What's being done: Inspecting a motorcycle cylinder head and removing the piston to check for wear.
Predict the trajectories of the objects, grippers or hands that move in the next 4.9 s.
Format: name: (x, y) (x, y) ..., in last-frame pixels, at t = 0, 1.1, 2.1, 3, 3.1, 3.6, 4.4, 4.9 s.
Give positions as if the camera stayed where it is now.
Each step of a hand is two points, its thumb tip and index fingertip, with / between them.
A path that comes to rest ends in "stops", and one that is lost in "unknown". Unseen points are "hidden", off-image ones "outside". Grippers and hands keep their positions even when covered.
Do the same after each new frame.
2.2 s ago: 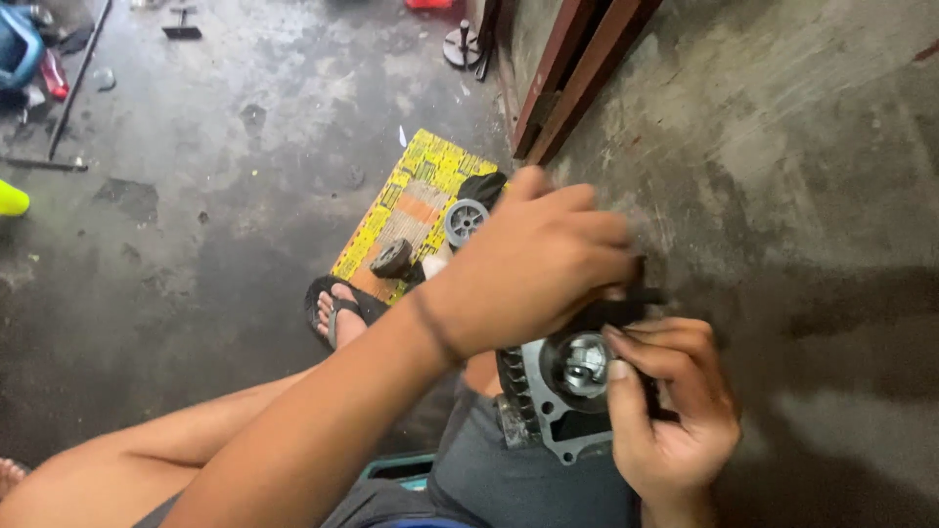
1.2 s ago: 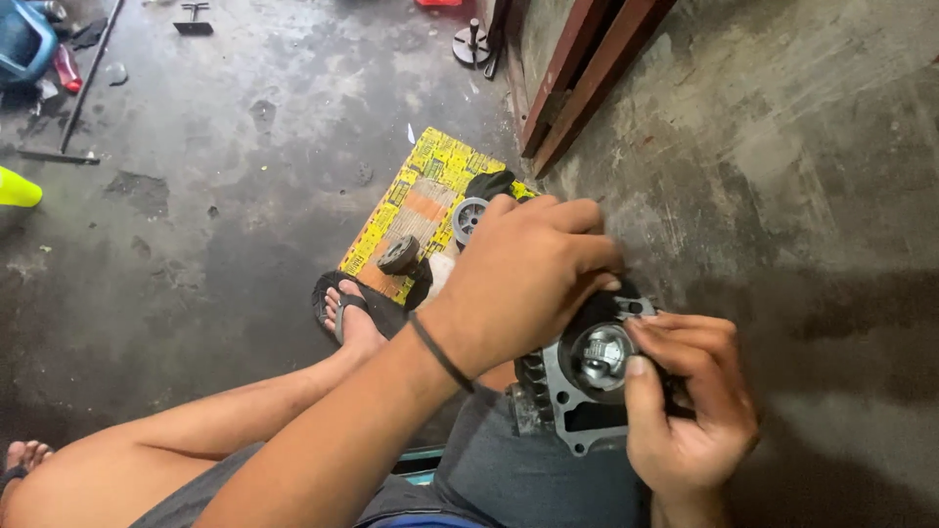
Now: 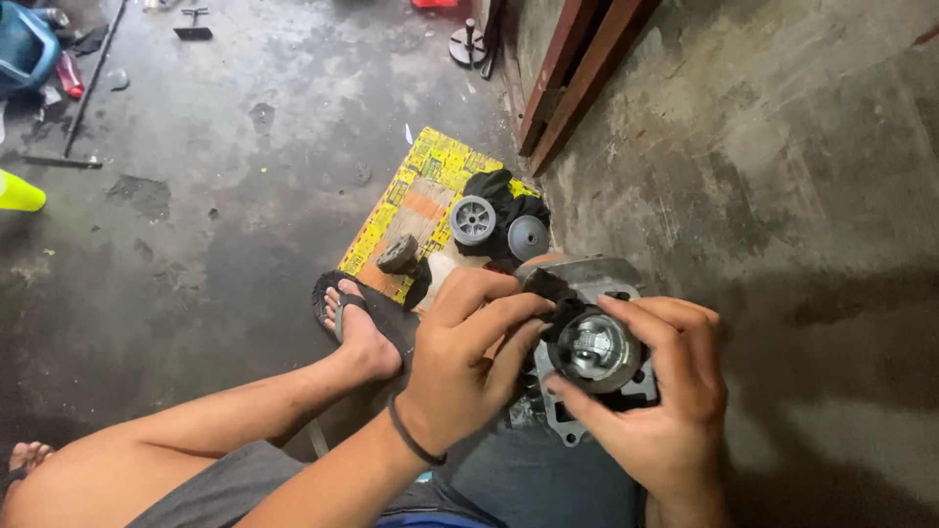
finned metal engine cylinder with piston: (594, 349) (591, 343) (586, 338) (581, 351) (584, 339) (583, 327) (573, 337) (577, 335)
small black cloth: (552, 298) (547, 295) (543, 348) hidden hidden hidden (576, 406) (596, 412)
left hand: (539, 327)/(543, 305) (535, 323)/(537, 303) (533, 387)/(536, 358) (557, 467)/(587, 437) (564, 466)/(587, 433) (572, 440)/(575, 422) (555, 438)/(564, 418) (557, 461)/(589, 426)
right hand: (548, 387)/(604, 305) (555, 380)/(597, 305) (542, 379)/(601, 297) (545, 377)/(598, 303) (547, 376)/(598, 303) (545, 367)/(590, 293) (645, 381)/(588, 291) (673, 368)/(596, 292)

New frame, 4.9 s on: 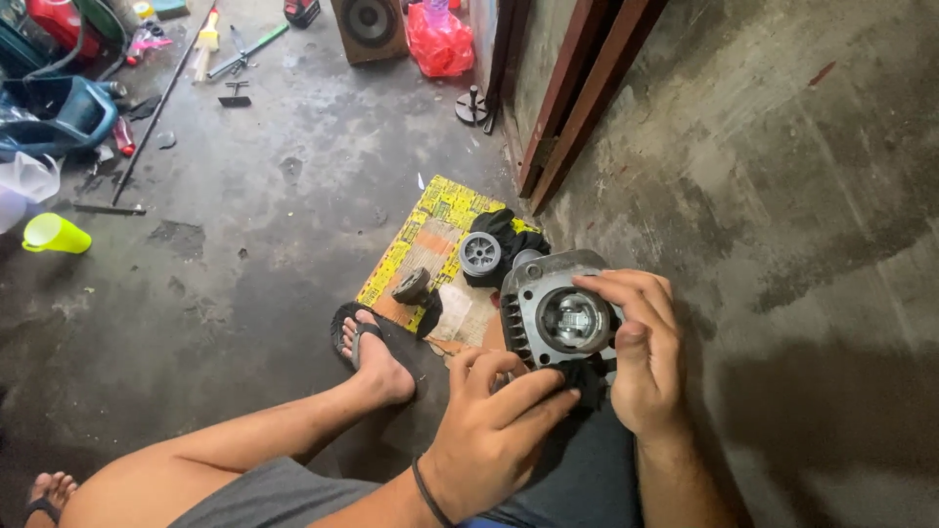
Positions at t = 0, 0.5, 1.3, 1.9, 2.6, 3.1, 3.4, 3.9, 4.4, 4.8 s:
finned metal engine cylinder with piston: (562, 314) (571, 331) (561, 334) (562, 328) (565, 326) (557, 336) (555, 333) (564, 332) (559, 340) (558, 340)
small black cloth: (582, 381) (522, 340) (527, 308) (524, 310) (529, 342) (533, 293) (516, 297) (526, 312) (554, 290) (554, 291)
left hand: (552, 426)/(577, 392) (499, 365)/(515, 340) (513, 335)/(528, 300) (514, 338)/(523, 312) (510, 358)/(530, 327) (515, 305)/(533, 277) (502, 344)/(521, 308) (505, 318)/(532, 294) (548, 281)/(554, 271) (541, 290)/(561, 273)
right hand: (632, 326)/(578, 284) (628, 328)/(573, 287) (566, 336)/(570, 294) (540, 357)/(568, 293) (545, 351)/(575, 289) (548, 358)/(565, 297) (550, 362)/(564, 298) (557, 357)/(575, 296) (546, 359)/(577, 294) (546, 361)/(572, 282)

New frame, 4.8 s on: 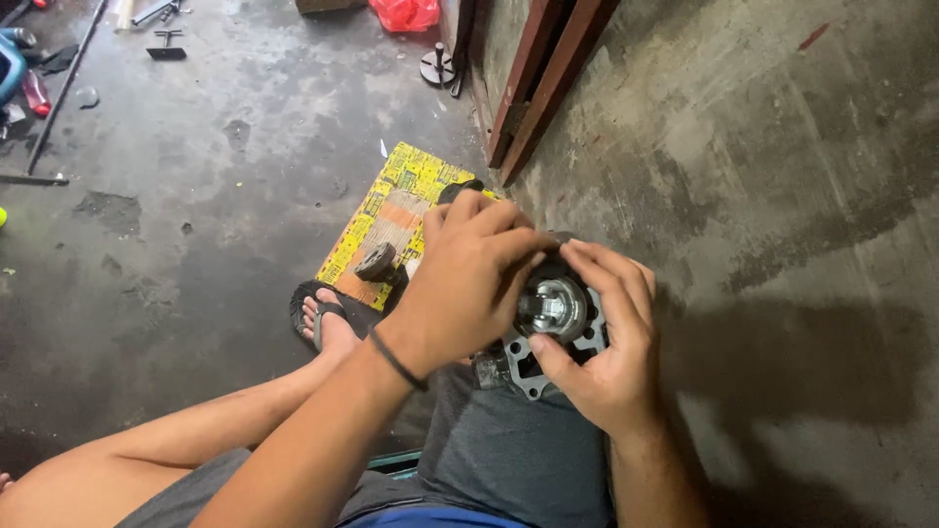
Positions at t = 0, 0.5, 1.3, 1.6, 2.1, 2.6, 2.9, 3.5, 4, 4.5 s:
finned metal engine cylinder with piston: (549, 317) (566, 307) (567, 307) (568, 313) (572, 311) (576, 311) (572, 315) stops
small black cloth: (546, 265) (572, 287) (609, 318) (584, 278) (607, 352) (554, 247) (533, 258) (607, 370) (544, 365) (590, 363)
left hand: (532, 264)/(554, 246) (528, 335)/(563, 247) (588, 398)/(544, 254) (589, 398)/(542, 254) (591, 395)/(553, 257) (601, 386)/(539, 244) (593, 390)/(521, 242) (567, 404)/(554, 255) (560, 378)/(554, 257) (580, 384)/(557, 256)
right hand: (536, 339)/(566, 256) (538, 332)/(569, 259) (606, 349)/(626, 345) (611, 314)/(595, 281) (625, 374)/(629, 346) (587, 250)/(560, 240) (547, 254)/(527, 259) (622, 379)/(615, 378) (551, 394)/(550, 391) (595, 376)/(598, 391)

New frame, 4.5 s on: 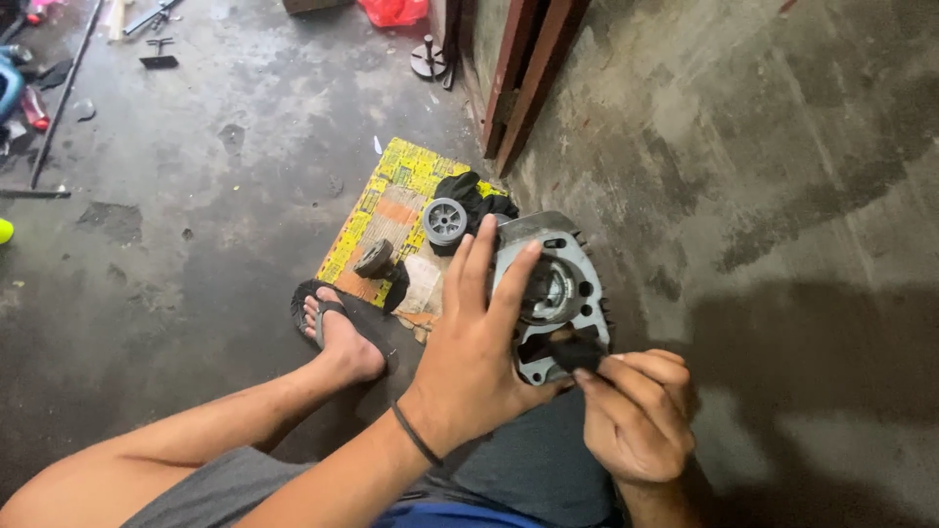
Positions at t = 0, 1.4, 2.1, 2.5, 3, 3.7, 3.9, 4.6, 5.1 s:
finned metal engine cylinder with piston: (550, 296) (541, 311) (553, 311) (573, 282) (571, 306) (583, 289) (579, 291) (577, 298) (585, 299)
small black cloth: (577, 352) (637, 319) (605, 290) (531, 317) (595, 316) (580, 360) (589, 327) (641, 314) (691, 283)
left hand: (566, 373)/(533, 244) (533, 356)/(478, 231) (546, 439)/(502, 214) (559, 382)/(545, 228) (552, 393)/(549, 216) (549, 378)/(556, 233) (559, 379)/(552, 234) stops
right hand: (583, 365)/(585, 380) (611, 346)/(625, 322) (625, 325)/(618, 297) (572, 326)/(562, 303) (611, 321)/(613, 333) (584, 364)/(578, 349) (578, 357)/(588, 352) (634, 329)/(659, 297) (685, 313)/(692, 298)

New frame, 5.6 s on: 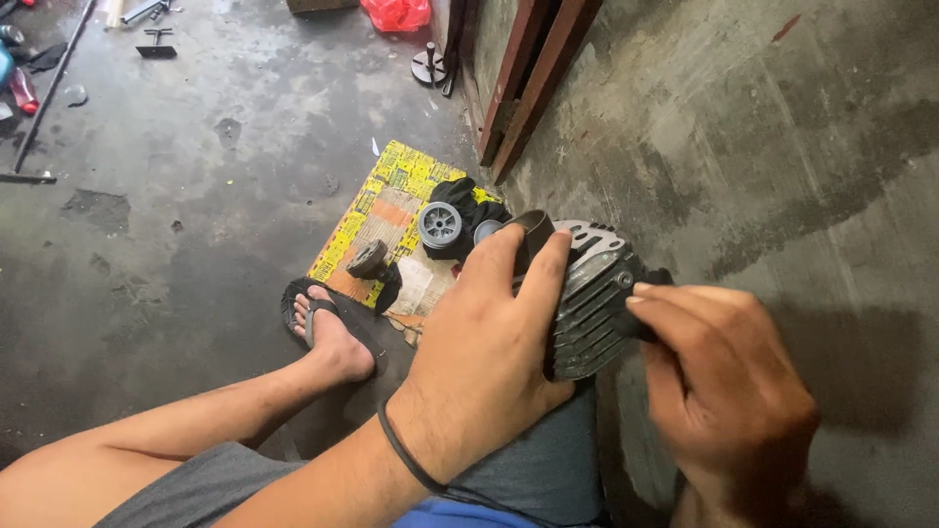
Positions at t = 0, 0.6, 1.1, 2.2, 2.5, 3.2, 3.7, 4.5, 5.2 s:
small black cloth: (646, 301) (651, 289) (625, 337) (602, 310) (601, 304) (610, 281) (616, 264) (625, 259) (528, 349)
left hand: (564, 368)/(563, 230) (563, 373)/(565, 233) (567, 368)/(569, 235) (568, 357)/(553, 215) (570, 361)/(557, 217) (569, 363)/(561, 222) (565, 366)/(569, 226) (564, 370)/(565, 225) (558, 252)/(594, 232)
right hand: (644, 331)/(635, 306) (649, 345)/(627, 313) (655, 343)/(623, 313) (612, 328)/(597, 302) (594, 328)/(590, 312) (629, 301)/(623, 295) (635, 293)/(631, 272) (624, 291)/(614, 279) (532, 374)/(530, 363)

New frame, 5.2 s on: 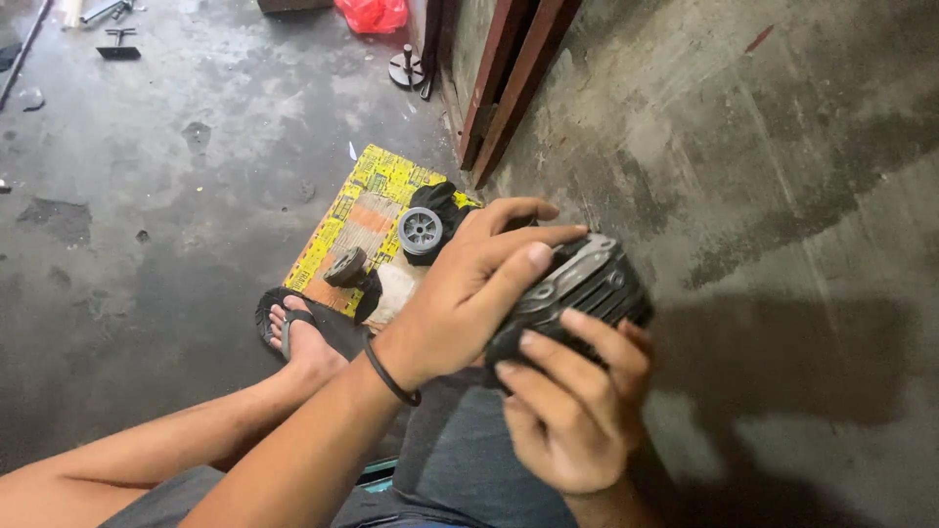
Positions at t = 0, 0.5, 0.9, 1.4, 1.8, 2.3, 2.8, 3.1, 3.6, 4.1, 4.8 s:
finned metal engine cylinder with piston: (572, 296) (488, 241) (504, 287) (540, 340) (533, 338) (516, 351) (507, 346) (506, 315) (495, 339) (503, 336) (551, 273)
small black cloth: (508, 352) (625, 295) (556, 327) (614, 347) (580, 346) (575, 367) (590, 351) (545, 299) hidden hidden hidden
left hand: (536, 254)/(573, 233) (426, 180)/(483, 178) (410, 212)/(485, 227) (493, 257)/(562, 275) (477, 257)/(511, 263) (472, 301)/(504, 305) (457, 326)/(485, 324) (456, 334)/(483, 329) (513, 372)/(546, 359) (493, 342)/(539, 313) (510, 342)/(511, 296)
right hand: (512, 377)/(510, 367) (624, 322)/(643, 302) (540, 336)/(557, 321) (622, 358)/(644, 351) (574, 370)/(582, 358) (597, 393)/(618, 385) (606, 351)/(634, 361) (547, 359)/(547, 322) (492, 400)/(503, 343) (497, 405)/(512, 360) (605, 322)/(570, 268)

